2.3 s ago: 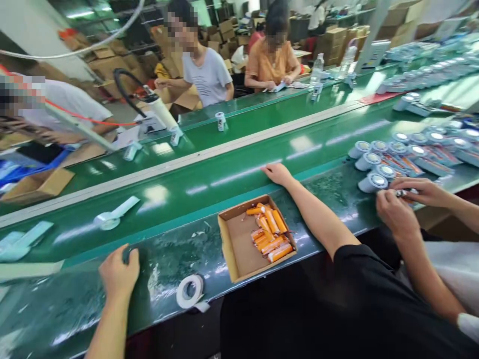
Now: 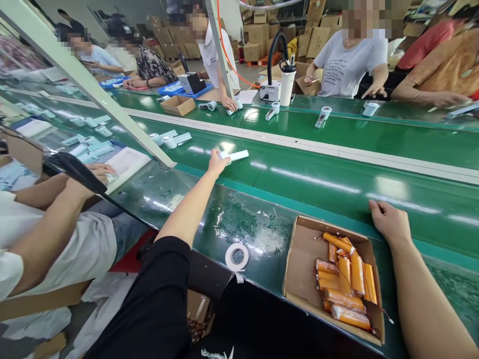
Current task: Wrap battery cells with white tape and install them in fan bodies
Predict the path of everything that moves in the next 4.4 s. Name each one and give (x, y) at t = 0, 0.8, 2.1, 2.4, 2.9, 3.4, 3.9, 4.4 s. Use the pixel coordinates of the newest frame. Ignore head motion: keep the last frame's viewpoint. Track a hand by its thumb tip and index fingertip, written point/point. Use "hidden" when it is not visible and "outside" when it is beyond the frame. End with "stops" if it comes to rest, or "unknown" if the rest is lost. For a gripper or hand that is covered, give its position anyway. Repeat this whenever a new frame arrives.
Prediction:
white tape roll: (237, 257) (233, 262) (276, 295) (284, 307) (286, 299) (244, 251) (239, 247) (239, 247)
light blue fan body: (231, 157) (241, 212) (241, 212) (241, 212) (241, 212) (241, 212) (263, 201) (293, 193)
orange battery cell: hidden hidden outside outside outside outside outside (308, 195)
left hand: (231, 161)/(223, 153) (233, 281)/(237, 272) (260, 305)/(278, 308) (272, 314)/(284, 313) (278, 319)/(291, 314) (251, 277)/(252, 264) (257, 199)/(261, 199) (295, 181)/(294, 183)
right hand: (370, 203)/(372, 212) (334, 292)/(320, 275) (333, 277)/(326, 255) (318, 323)/(317, 300) (312, 332)/(317, 304) outside (457, 326)/outside (305, 192)/(304, 181)

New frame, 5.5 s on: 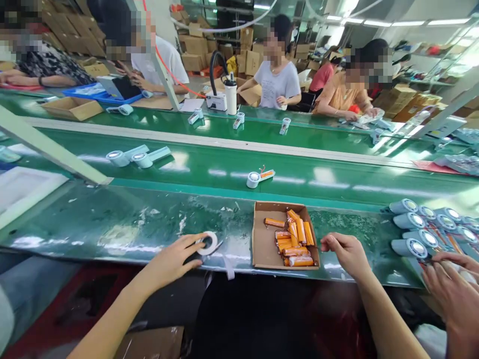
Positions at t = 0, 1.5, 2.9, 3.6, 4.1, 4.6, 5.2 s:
white tape roll: (207, 242) (240, 262) (191, 231) stops
light blue fan body: (126, 156) (126, 156) (126, 156) (178, 158) (228, 194) (266, 178) (268, 182)
light blue fan body: (150, 158) (150, 158) (150, 158) (182, 164) (229, 209) (228, 197) (228, 197)
orange battery cell: hidden (264, 251) (337, 227) (333, 226) (330, 225) (333, 225) (277, 181)
left hand: (203, 251)/(208, 243) (236, 269)/(244, 264) (181, 189)/(180, 186) (182, 172)/(177, 168) (227, 215)/(228, 207) (260, 179)/(262, 184) (269, 176)/(269, 177)
right hand: (323, 236)/(321, 249) (255, 266)/(258, 238) (332, 227)/(345, 214) unknown

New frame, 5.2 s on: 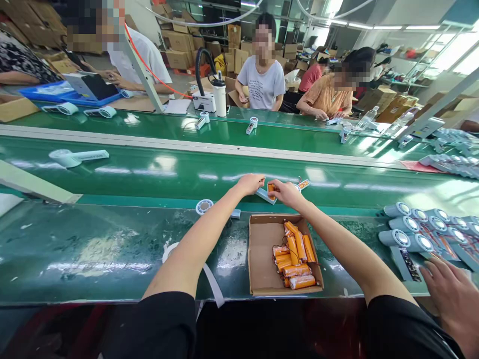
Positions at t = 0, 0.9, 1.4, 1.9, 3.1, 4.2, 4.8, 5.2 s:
white tape roll: (172, 254) (174, 258) (175, 285) outside (244, 300) (257, 296) (184, 276) (184, 276)
light blue fan body: (262, 192) (270, 198) (308, 204) stops
light blue fan body: (216, 209) (216, 209) (216, 209) (216, 209) (216, 209) (216, 209) (219, 215) (241, 192)
orange battery cell: (272, 190) (300, 202) (326, 212) stops
orange battery cell: hidden hidden hidden hidden (256, 344) (270, 323) (305, 309) (285, 215)
left hand: (263, 184)/(263, 185) (174, 273)/(183, 261) (186, 298)/(189, 286) (13, 319)/outside (245, 305)/(249, 299) (258, 300)/(266, 290) (216, 222)/(217, 214) (231, 193)/(236, 195)
right hand: (269, 192)/(267, 185) (264, 204)/(260, 200) outside (280, 249)/(280, 245) (272, 314)/(280, 298) (273, 269)/(271, 251) (313, 254)/(329, 228) (294, 209)/(301, 193)

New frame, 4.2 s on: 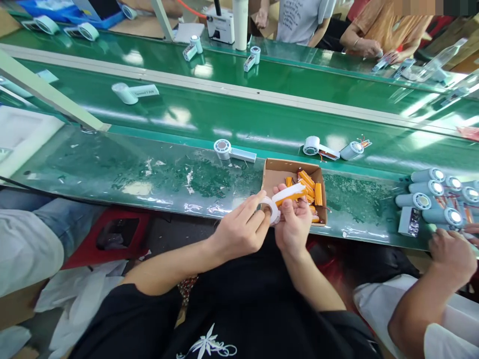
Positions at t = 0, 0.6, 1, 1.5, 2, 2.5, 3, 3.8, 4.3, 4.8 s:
white tape roll: (268, 210) (204, 196) (204, 196) (204, 196) (201, 197) (199, 197) (195, 191) (225, 194) (248, 207) (263, 219)
light blue fan body: (232, 152) (236, 149) (258, 134) (262, 134) (265, 135) (297, 131) stops
orange battery cell: (290, 194) (335, 171) (317, 138) (271, 133) (286, 132) (307, 131) stops
orange battery cell: hidden hidden hidden hidden hidden hidden hidden hidden (305, 183) (277, 210)
left hand: (268, 215)/(276, 209) (231, 160)/(233, 153) (247, 136)/(252, 140) (260, 128)/(262, 129) (266, 126)/(267, 129) (197, 208)/(200, 199) (191, 202)/(201, 198) (219, 204)/(230, 202) (241, 213)/(249, 214) (259, 224)/(265, 222)
right hand: (285, 193)/(284, 184) (328, 184)/(352, 165) (316, 147)/(327, 131) (267, 136)/(266, 128) (265, 144)/(264, 137) (325, 199)/(320, 199) (234, 263)/(241, 273) (283, 190)/(270, 189) (299, 188)/(304, 179) (275, 216)/(273, 208)

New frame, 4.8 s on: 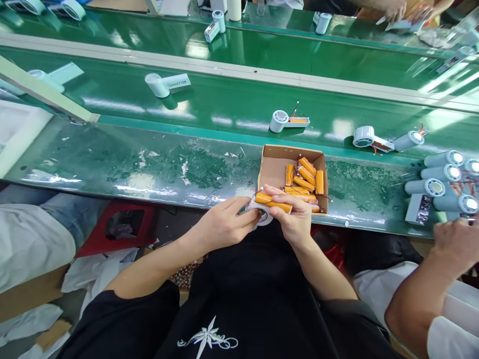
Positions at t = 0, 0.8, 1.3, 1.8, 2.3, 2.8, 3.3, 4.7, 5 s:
white tape roll: (260, 212) (266, 208) (203, 179) (201, 180) (201, 180) (201, 180) hidden (199, 176) (211, 193)
light blue fan body: (165, 84) (165, 84) (165, 84) (199, 99) (222, 109) (247, 121) (251, 121) (265, 122) (265, 122)
orange battery cell: (273, 203) (297, 192) (369, 169) (350, 182) (345, 181) (276, 107) (262, 122) (277, 124) (277, 124)
left hand: (255, 217)/(261, 215) (265, 213)/(268, 211) (202, 193)/(205, 181) unknown
right hand: (270, 210)/(269, 201) (296, 190)/(305, 174) (363, 174)/(396, 163) (354, 181)/(362, 177) (350, 180)/(357, 172) (274, 113)/(274, 102) (263, 127)/(256, 125) (299, 200)/(290, 209) (235, 211)/(231, 192)

